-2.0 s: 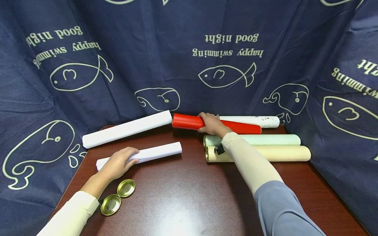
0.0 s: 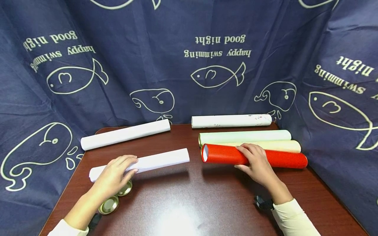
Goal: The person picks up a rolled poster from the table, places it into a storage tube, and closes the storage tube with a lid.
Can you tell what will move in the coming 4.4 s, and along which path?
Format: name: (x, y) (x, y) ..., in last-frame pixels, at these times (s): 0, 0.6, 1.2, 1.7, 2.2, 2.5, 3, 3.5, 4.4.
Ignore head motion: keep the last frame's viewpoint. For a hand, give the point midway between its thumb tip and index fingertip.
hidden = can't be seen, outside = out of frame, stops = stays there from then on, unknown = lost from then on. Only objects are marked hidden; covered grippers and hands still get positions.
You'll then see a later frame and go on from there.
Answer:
red storage tube: (255, 157) (250, 162) (246, 163) (243, 164) (242, 165) (242, 165) (242, 164) (239, 166) (238, 165)
rolled white poster: (140, 165) (151, 168) (158, 170) (174, 170) (188, 170) (187, 170) (187, 170) (185, 172) hidden
left hand: (140, 167) (151, 170) (157, 172) (173, 172) (190, 173) (177, 171) (156, 172) (177, 176) (177, 171)
right hand: (239, 157) (232, 164) (229, 165) (226, 167) (224, 168) (224, 168) (224, 168) (222, 169) (221, 169)

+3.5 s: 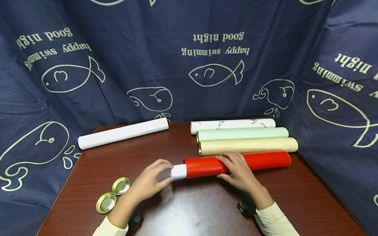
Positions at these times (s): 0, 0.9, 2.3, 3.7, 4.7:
round gold metal lid: (121, 186) (121, 186) (140, 173) (179, 173) (192, 167)
left hand: (176, 175) (175, 170) (148, 173) (184, 172) (198, 167)

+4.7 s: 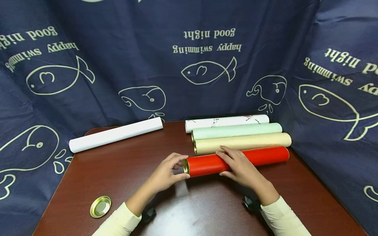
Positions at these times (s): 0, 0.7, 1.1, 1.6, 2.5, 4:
red storage tube: (237, 161) (250, 155) (245, 150) (241, 143) (245, 142) (245, 142)
white floral storage tube: (227, 123) (227, 123) (227, 123) (227, 123) (227, 123) (204, 112)
rolled white poster: (116, 134) (116, 134) (116, 134) (116, 134) (117, 134) (117, 154)
round gold metal lid: (186, 167) (198, 160) (195, 154) stops
left hand: (192, 167) (171, 151) (141, 149) (116, 143) (118, 136) (119, 156)
right hand: (221, 164) (231, 158) (227, 153) (225, 147) (224, 130) (181, 121)

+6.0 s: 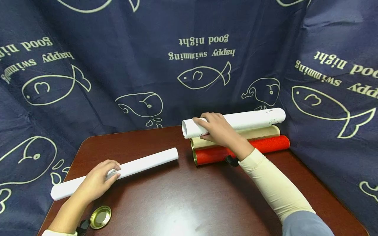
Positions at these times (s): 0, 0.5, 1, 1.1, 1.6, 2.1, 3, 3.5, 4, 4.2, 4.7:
white floral storage tube: (234, 122) (249, 141) (249, 152) (250, 153) (247, 156) (244, 150) stops
rolled white poster: (117, 172) (118, 179) (117, 180) (118, 178) (122, 174) (129, 169) (143, 171) (161, 170) (193, 165) (197, 163) (195, 162)
left hand: (124, 173) (125, 174) (126, 178) (126, 176) (131, 173) (136, 169) (150, 170) (169, 169) (198, 168) (201, 166) (162, 170)
right hand: (200, 129) (216, 146) (214, 159) (214, 160) (214, 163) (216, 155) (216, 157) (216, 157) (215, 160) stops

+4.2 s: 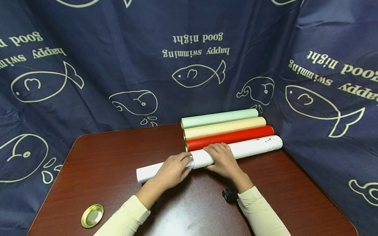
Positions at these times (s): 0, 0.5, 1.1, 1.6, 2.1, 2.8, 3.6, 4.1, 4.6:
round gold metal lid: (92, 216) (92, 216) (92, 216) (92, 216) (92, 216) (92, 216) (90, 214) (117, 199) (169, 166)
left hand: (194, 165) (155, 169) (168, 166) (185, 161) (194, 162) (152, 173) (105, 214) (131, 196) (178, 165)

